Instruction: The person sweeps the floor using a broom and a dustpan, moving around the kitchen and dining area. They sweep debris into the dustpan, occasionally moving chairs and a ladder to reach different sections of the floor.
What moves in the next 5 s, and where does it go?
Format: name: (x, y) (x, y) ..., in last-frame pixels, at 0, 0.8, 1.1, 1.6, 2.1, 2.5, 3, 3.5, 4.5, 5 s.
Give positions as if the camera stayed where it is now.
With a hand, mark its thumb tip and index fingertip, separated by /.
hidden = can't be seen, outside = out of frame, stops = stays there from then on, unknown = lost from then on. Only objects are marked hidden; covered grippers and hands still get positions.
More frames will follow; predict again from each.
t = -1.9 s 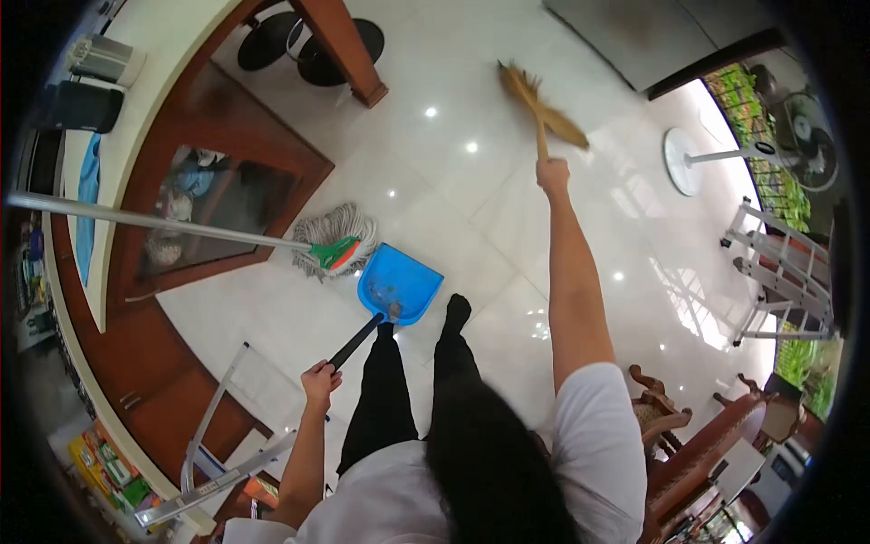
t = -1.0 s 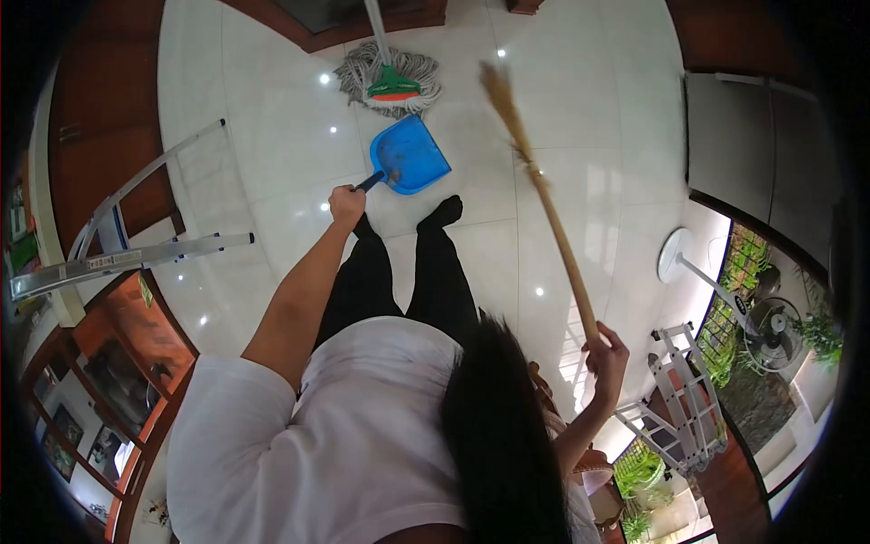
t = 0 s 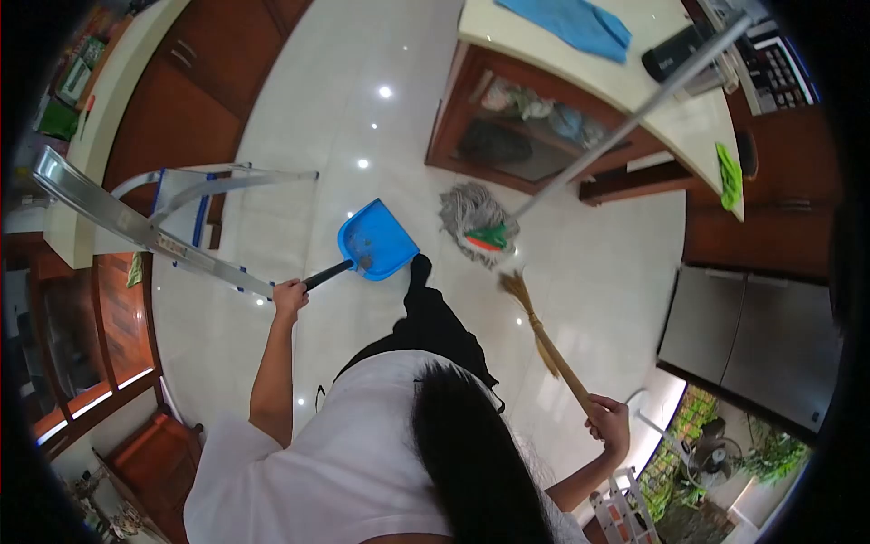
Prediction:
straw broom with wooden handle: (540, 333) (388, 96) (383, 45) outside outside outside outside outside outside outside
blue dustpan with long black handle: (375, 242) (322, 65) (314, 24) outside outside outside outside outside outside outside
left hand: (302, 288)/(303, 284) (246, 93)/(246, 95) (254, 27)/(255, 29) outside outside outside outside outside outside outside
right hand: (594, 406)/(592, 401) (475, 149)/(473, 157) (398, 193)/(400, 194) outside outside outside outside outside outside outside

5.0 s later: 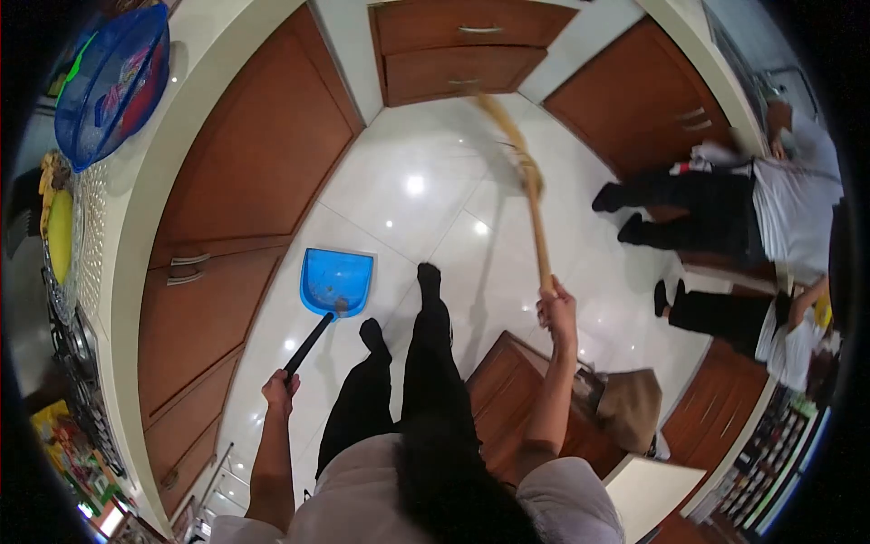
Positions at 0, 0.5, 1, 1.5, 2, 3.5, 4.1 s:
straw broom with wooden handle: (529, 174) (441, 133) (447, 218) (461, 279) (445, 297) (466, 275) (678, 308)
blue dustpan with long black handle: (336, 284) (334, 269) (352, 295) (352, 295) (352, 295) (352, 295) hidden
left hand: (283, 372)/(286, 371) (282, 339)/(276, 350) unknown
right hand: (543, 286)/(546, 273) (438, 195)/(444, 206) (457, 277)/(456, 273) (464, 334)/(461, 327) (450, 344)/(453, 334) (514, 335)/(514, 330) (675, 354)/(676, 342)

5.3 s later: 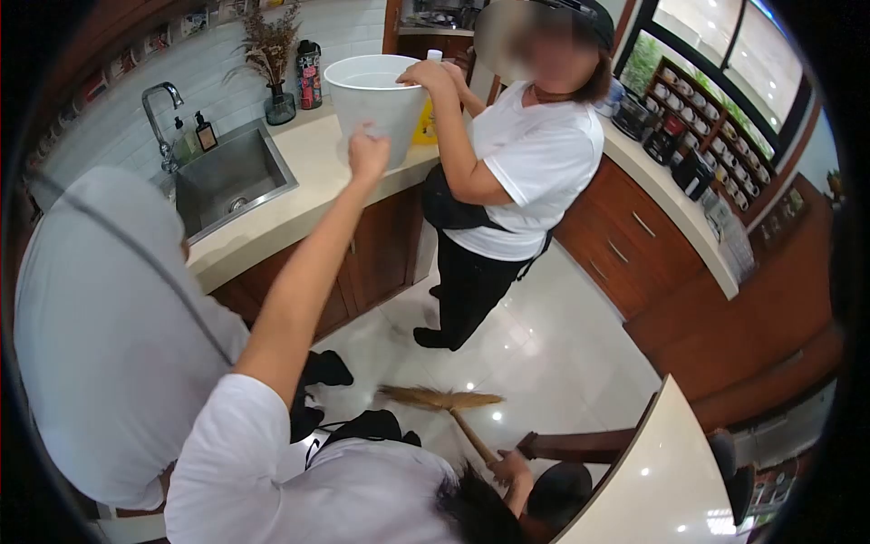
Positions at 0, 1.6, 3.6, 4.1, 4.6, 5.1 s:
straw broom with wooden handle: (450, 405) (403, 333) (182, 502) outside outside outside
left hand: (385, 137)/(371, 123) (390, 123)/(378, 94) unknown
right hand: (489, 465)/(501, 452) (478, 316)/(480, 312) (199, 526)/(202, 527) outside outside outside

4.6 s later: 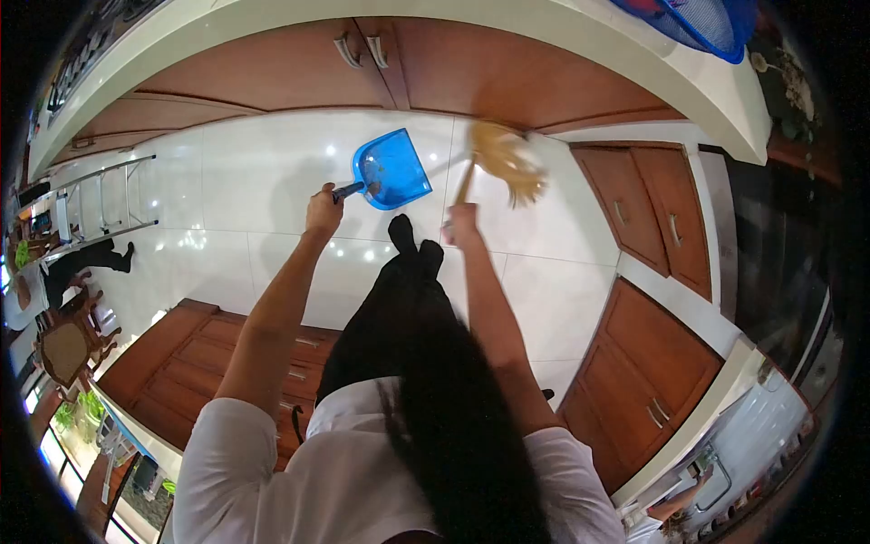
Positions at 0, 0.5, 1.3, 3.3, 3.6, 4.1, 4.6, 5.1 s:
straw broom with wooden handle: (477, 158) (531, 241) (269, 177) (477, 189) (338, 154) (412, 239) (498, 402) (500, 283)
blue dustpan with long black handle: (389, 171) (380, 176) (282, 187) (283, 196) (282, 189) (297, 177) (378, 179) (445, 192)
left hand: (341, 197)/(333, 185) (299, 221)/(293, 213) (207, 225)/(204, 219) (199, 250)/(196, 246) (206, 236)/(204, 231) (206, 224)/(208, 216) (286, 194)/(291, 183) (423, 204)/(426, 192)
right hand: (457, 207)/(460, 211) (582, 396)/(579, 378) (283, 246)/(294, 243) (437, 241)/(438, 245) (323, 247)/(330, 240) (410, 433)/(418, 420) (469, 400)/(460, 401) (428, 347)/(437, 341)

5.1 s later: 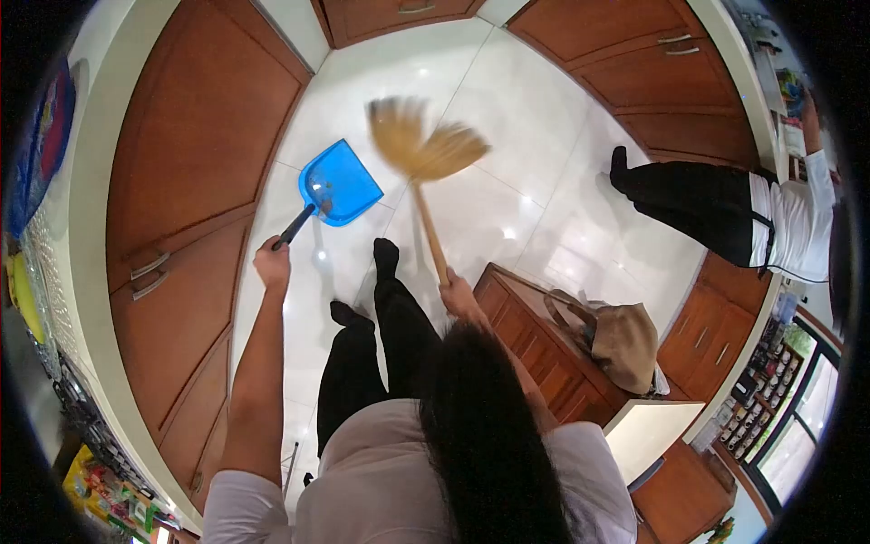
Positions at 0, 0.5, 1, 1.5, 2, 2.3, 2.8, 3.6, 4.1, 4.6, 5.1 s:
straw broom with wooden handle: (415, 174) (544, 108) (376, 215) (483, 260) (442, 266) (518, 259) (380, 291) (293, 372) (251, 443) (241, 424) (245, 453)
blue dustpan with long black handle: (339, 185) (342, 183) (325, 200) (334, 232) (339, 240) (344, 237) (327, 261) (243, 397) (238, 434) (247, 453) (248, 457)
left hand: (283, 245)/(277, 238) (278, 250)/(271, 244) (282, 248)/(275, 241) (265, 270)/(262, 258) (295, 266)/(294, 256) (315, 270)/(312, 264) (281, 282)/(280, 274) (239, 446)/(235, 442) (247, 462)/(245, 459) (262, 477)/(260, 476) (266, 483)/(263, 481)
right hand: (448, 281)/(452, 267) (564, 197)/(556, 201) (470, 305)/(471, 292) (458, 361)/(454, 356) (461, 447)/(466, 432) (480, 334)/(480, 328) (426, 449)/(433, 433) (311, 418)/(314, 410) (323, 502)/(322, 486) (265, 437)/(268, 440) (310, 514)/(310, 503)

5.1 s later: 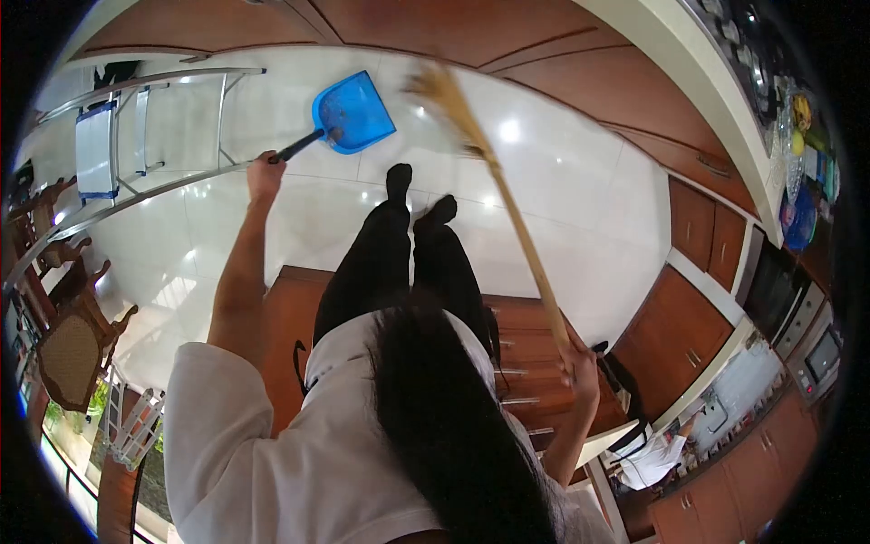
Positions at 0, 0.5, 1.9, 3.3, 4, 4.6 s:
straw broom with wooden handle: (485, 152) (465, 183) (271, 98) (158, 289) (138, 182) (158, 289)
blue dustpan with long black handle: (351, 116) (350, 130) (318, 214) (255, 263) (198, 271) (199, 286)
left hand: (282, 160)/(276, 152) (297, 160)/(294, 151) (337, 296)/(334, 297) (285, 314)/(289, 314) (238, 312)/(246, 313) (226, 307)/(233, 309)
right hand: (564, 339)/(561, 324) (452, 241)/(445, 247) (354, 111)/(352, 115) (202, 234)/(203, 215) (162, 213)/(165, 203) (140, 251)/(147, 244)

